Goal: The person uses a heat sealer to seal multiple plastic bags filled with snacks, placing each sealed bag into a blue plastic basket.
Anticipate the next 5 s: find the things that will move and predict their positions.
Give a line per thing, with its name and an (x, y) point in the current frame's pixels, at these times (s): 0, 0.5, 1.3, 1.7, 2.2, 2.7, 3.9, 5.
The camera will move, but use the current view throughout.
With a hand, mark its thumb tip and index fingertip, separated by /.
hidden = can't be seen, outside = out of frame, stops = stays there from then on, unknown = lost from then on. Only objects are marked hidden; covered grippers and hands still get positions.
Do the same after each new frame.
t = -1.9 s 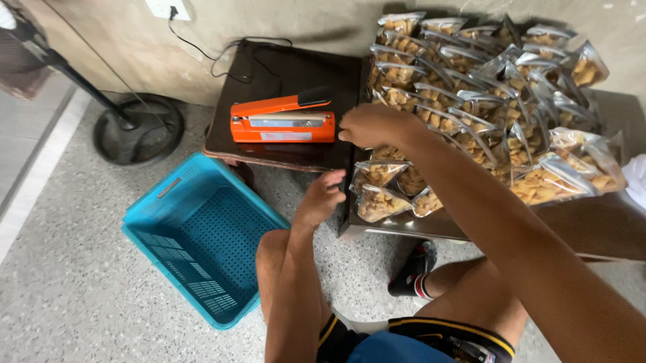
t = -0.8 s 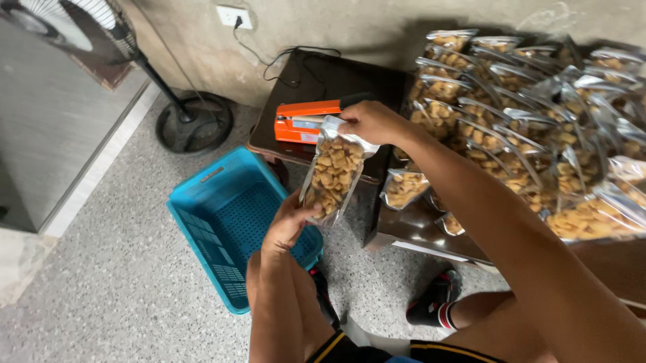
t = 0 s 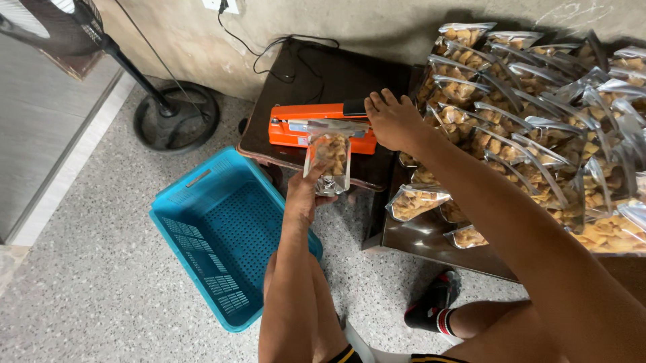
clear snack bag: (328, 157) (326, 159) (324, 159) (323, 161) (324, 160) (324, 160) (332, 181) (365, 180)
left hand: (322, 161)/(328, 165) (322, 162)/(327, 166) (318, 161)/(323, 168) (316, 164)/(323, 169) (318, 162)/(324, 168) (318, 162)/(324, 168) (324, 200)/(328, 195) (357, 236)/(351, 210)
right hand: (380, 126)/(371, 99) (384, 130)/(371, 107) (384, 134)/(368, 113) (381, 134)/(367, 117) (387, 133)/(373, 121) (389, 131)/(369, 116) (402, 114)/(374, 100) (389, 125)/(384, 118)

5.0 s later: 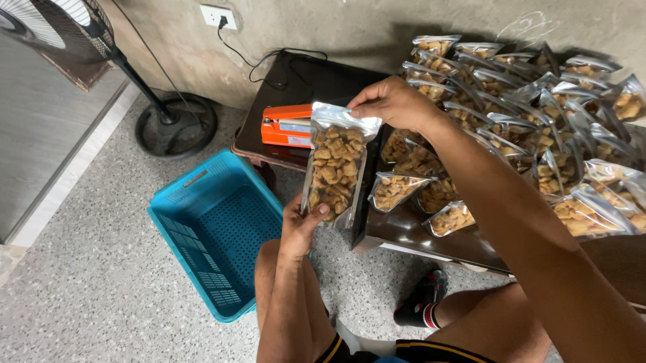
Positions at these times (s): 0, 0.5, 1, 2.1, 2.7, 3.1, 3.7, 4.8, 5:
clear snack bag: (337, 165) (318, 169) (313, 158) (312, 153) (311, 151) (311, 149) (314, 156) (373, 176) (334, 190)
left hand: (326, 208)/(323, 188) (312, 196)/(306, 185) (308, 170)/(313, 173) (304, 155)/(309, 162) (304, 153)/(310, 160) (305, 152)/(311, 161) (305, 166)/(310, 167) (354, 235)/(349, 203) (316, 246)/(306, 215)
right hand: (352, 114)/(350, 110) (359, 110)/(354, 107) (373, 129)/(376, 133) (361, 134)/(352, 113) (364, 135)/(356, 119) (364, 134)/(351, 115) (373, 120)/(354, 101) (424, 122)/(409, 111) (372, 154)/(361, 145)

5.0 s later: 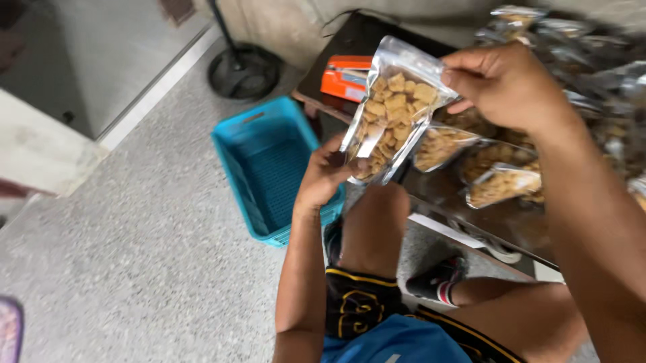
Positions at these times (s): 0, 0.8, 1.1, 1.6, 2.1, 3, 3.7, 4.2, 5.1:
orange heat sealer: (348, 79) (348, 79) (348, 79) (348, 79) (348, 79) (348, 79) (348, 79) (348, 79) (367, 70)
blue plastic basket: (275, 169) (275, 169) (275, 169) (275, 169) (269, 167) (245, 189) stops
clear snack bag: (394, 113) (289, 148) (262, 150) (293, 153) (281, 165) (287, 154) (297, 142) stops
clear snack bag: (441, 147) (441, 147) (441, 147) (441, 147) (441, 147) (441, 147) (441, 147) (432, 145) (372, 127)
left hand: (361, 164)/(358, 136) (267, 140)/(259, 133) (266, 148)/(274, 166) (308, 202)/(303, 190) (274, 230)/(277, 232) (293, 169)/(286, 169) (301, 165)/(299, 166) (298, 131)/(294, 127) (364, 116)/(368, 121)
right hand: (444, 78)/(433, 70) (295, 145)/(292, 140) (278, 160)/(272, 153) (300, 154)/(296, 145) (291, 163)/(285, 160) (299, 154)/(288, 141) (299, 145)/(292, 132) (406, 151)/(411, 118) (421, 63)/(422, 31)

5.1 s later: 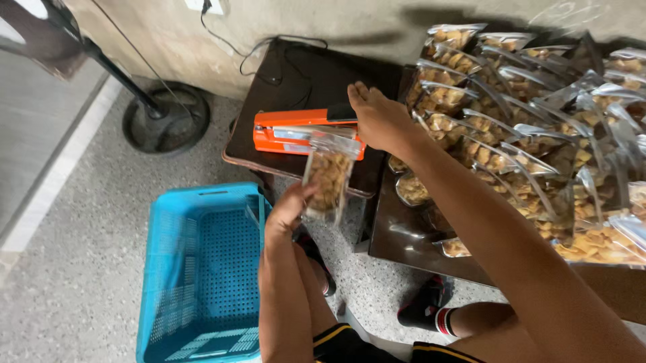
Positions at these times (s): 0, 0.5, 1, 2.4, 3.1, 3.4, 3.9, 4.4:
clear snack bag: (329, 177) (323, 168) (319, 169) (314, 166) (319, 170) (328, 178) (353, 183) (366, 181)
left hand: (317, 184)/(323, 182) (306, 167)/(318, 162) (302, 164)/(312, 159) (297, 162)/(308, 159) (299, 175)/(308, 169) (300, 204)/(311, 175) (329, 222)/(335, 180) (343, 233)/(348, 184)
right hand: (363, 121)/(354, 86) (364, 133)/(354, 103) (369, 140)/(355, 109) (373, 143)/(355, 111) (372, 131)/(353, 101) (354, 127)/(350, 114) (365, 137)/(356, 127) (382, 152)/(372, 138)

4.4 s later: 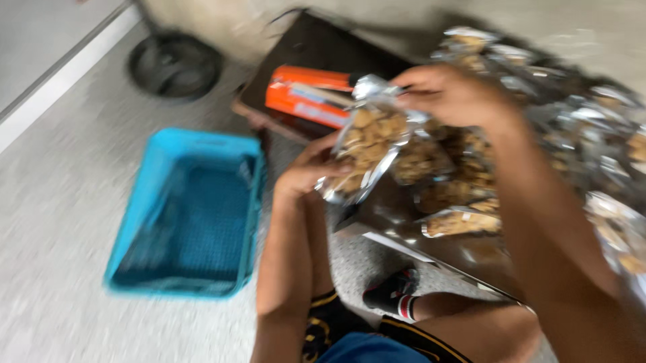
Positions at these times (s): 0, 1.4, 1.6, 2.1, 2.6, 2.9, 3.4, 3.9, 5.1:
clear snack bag: (369, 141) (232, 201) (235, 196) stops
clear snack bag: (419, 161) (419, 161) (419, 161) (419, 161) (383, 163) (355, 151) (322, 136) (319, 130) (317, 132)
left hand: (346, 173)/(357, 135) (242, 201)/(239, 202) (241, 212)/(239, 211) (270, 155)/(267, 149) (382, 184)/(377, 147) (349, 170)/(351, 141) (312, 136)/(319, 132) (304, 126)/(316, 120) (301, 128)/(313, 122)
right hand: (398, 104)/(390, 94) (229, 194)/(225, 196) (237, 191)/(227, 179) (428, 143)/(439, 146) (414, 139)/(414, 141) (377, 113)/(378, 116) (371, 104)/(373, 71) (372, 114)/(373, 81) (372, 117)/(370, 87)

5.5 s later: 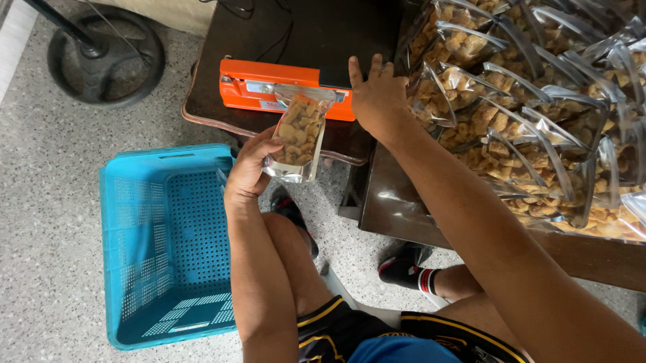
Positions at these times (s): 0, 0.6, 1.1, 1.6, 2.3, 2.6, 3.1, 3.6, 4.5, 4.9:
clear snack bag: (299, 133) (302, 149) (307, 175) (301, 197) (151, 287) (151, 280) (213, 226) (230, 216) (194, 259) (194, 259)
clear snack bag: (431, 99) (431, 99) (431, 99) (431, 99) (431, 99) (431, 99) (431, 99) (431, 99) (357, 144) (324, 170)
left hand: (278, 143)/(291, 123) (278, 164)/(291, 138) (274, 208)/(285, 159) (273, 216)/(282, 159) (179, 253)/(79, 232) (147, 245)/(148, 239) (225, 216)/(216, 224) (235, 213)/(228, 225) (331, 168)/(316, 133) (313, 189)/(314, 162)
right hand: (362, 95)/(356, 56) (371, 85)/(353, 40) (353, 103)/(343, 82) (350, 113)/(329, 98) (205, 192)/(188, 187) (168, 232)/(152, 232) (226, 226)/(214, 221) (285, 181)/(275, 166) (379, 131)/(380, 127) (327, 129)/(325, 126)

